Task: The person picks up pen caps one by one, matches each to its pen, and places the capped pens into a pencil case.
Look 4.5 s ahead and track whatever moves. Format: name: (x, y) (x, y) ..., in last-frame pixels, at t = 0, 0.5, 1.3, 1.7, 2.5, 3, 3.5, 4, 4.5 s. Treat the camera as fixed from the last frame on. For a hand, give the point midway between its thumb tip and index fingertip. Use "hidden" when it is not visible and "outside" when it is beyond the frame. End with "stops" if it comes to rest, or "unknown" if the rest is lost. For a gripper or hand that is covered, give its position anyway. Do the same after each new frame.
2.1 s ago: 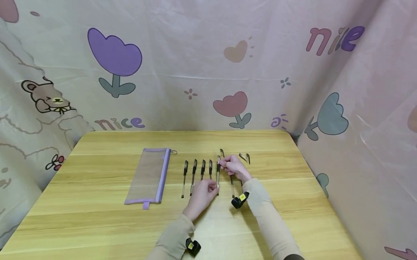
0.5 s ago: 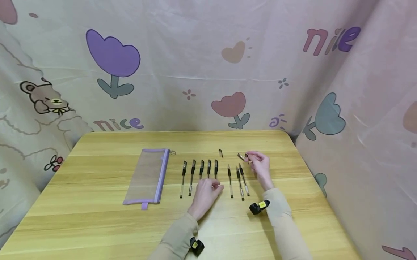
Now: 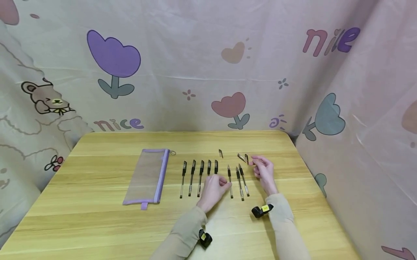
black gel pen: (230, 181) (230, 181) (227, 182) (226, 183) (217, 182) (215, 181) stops
left hand: (226, 186) (229, 190) (226, 191) (225, 192) (215, 189) (212, 189) stops
right hand: (249, 159) (249, 162) (246, 163) (243, 162) (227, 156) (218, 155) stops

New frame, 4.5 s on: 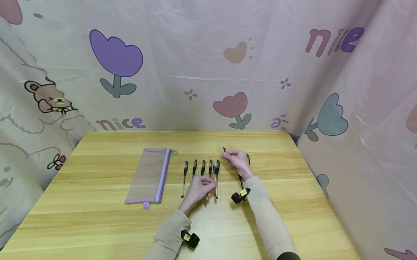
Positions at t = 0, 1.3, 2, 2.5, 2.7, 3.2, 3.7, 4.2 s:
black gel pen: (215, 181) (221, 182) (221, 182) (223, 182) (223, 182) (222, 180) stops
clear and black pen cap: (224, 152) (226, 155) (225, 157) (227, 156) (226, 157) stops
left hand: (212, 187) (218, 189) (219, 189) (219, 189) (219, 189) (219, 187) stops
right hand: (218, 155) (222, 159) (222, 162) (224, 159) (223, 161) (220, 165) stops

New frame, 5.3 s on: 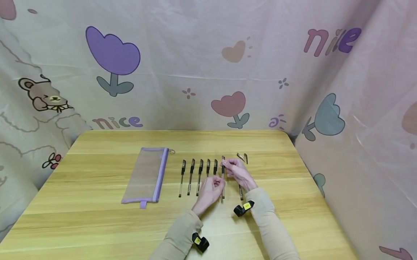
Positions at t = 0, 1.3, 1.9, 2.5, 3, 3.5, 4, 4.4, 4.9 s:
left hand: (221, 185) (221, 183) (221, 185) (221, 187) (221, 187) (221, 188) (229, 187) (237, 187) (234, 192)
right hand: (217, 166) (219, 164) (220, 167) (221, 168) (220, 168) (224, 165) (247, 159) stops

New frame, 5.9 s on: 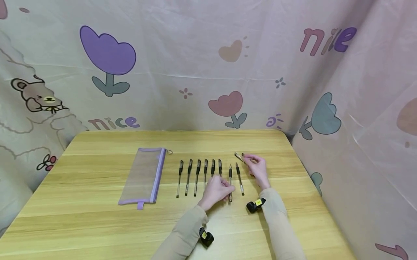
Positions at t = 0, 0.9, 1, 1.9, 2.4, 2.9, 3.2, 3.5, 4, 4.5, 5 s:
clear and black pen cap: (238, 156) (237, 155) (237, 155) (245, 151) (248, 149) (245, 154) (242, 154) (242, 155) (240, 154) (235, 155) (230, 156)
right hand: (241, 158) (235, 155) (234, 156) (241, 153) (246, 151) (241, 153) (239, 155) (238, 155) (236, 157) (230, 156) (226, 157)

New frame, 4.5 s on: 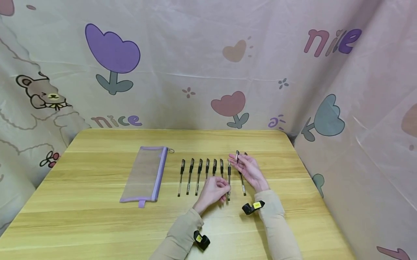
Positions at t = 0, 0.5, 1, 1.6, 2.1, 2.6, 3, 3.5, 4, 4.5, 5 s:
clear and black pen cap: (237, 155) (233, 156) (232, 157) (233, 157) (233, 157) (232, 159) (232, 160) (229, 159) (229, 160) (228, 162) (226, 163)
right hand: (232, 156) (228, 157) (227, 158) (228, 157) (227, 158) (226, 161) (226, 163) (223, 164) (226, 165) stops

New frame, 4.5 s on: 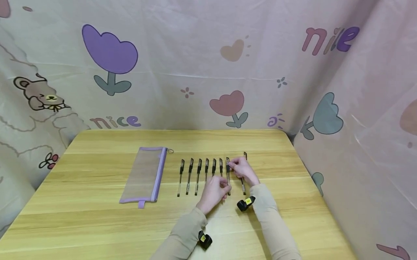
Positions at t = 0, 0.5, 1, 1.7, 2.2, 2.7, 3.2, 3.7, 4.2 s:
black gel pen: (242, 181) (242, 181) (242, 181) (242, 181) (242, 181) (240, 179) (241, 177) (233, 175) (230, 174)
left hand: (227, 188) (228, 186) (228, 186) (233, 184) (240, 187) (239, 192) (237, 195) (231, 191) (226, 189)
right hand: (225, 166) (225, 166) (225, 166) (238, 163) (245, 162) (245, 162) (244, 157) (240, 159) (238, 157)

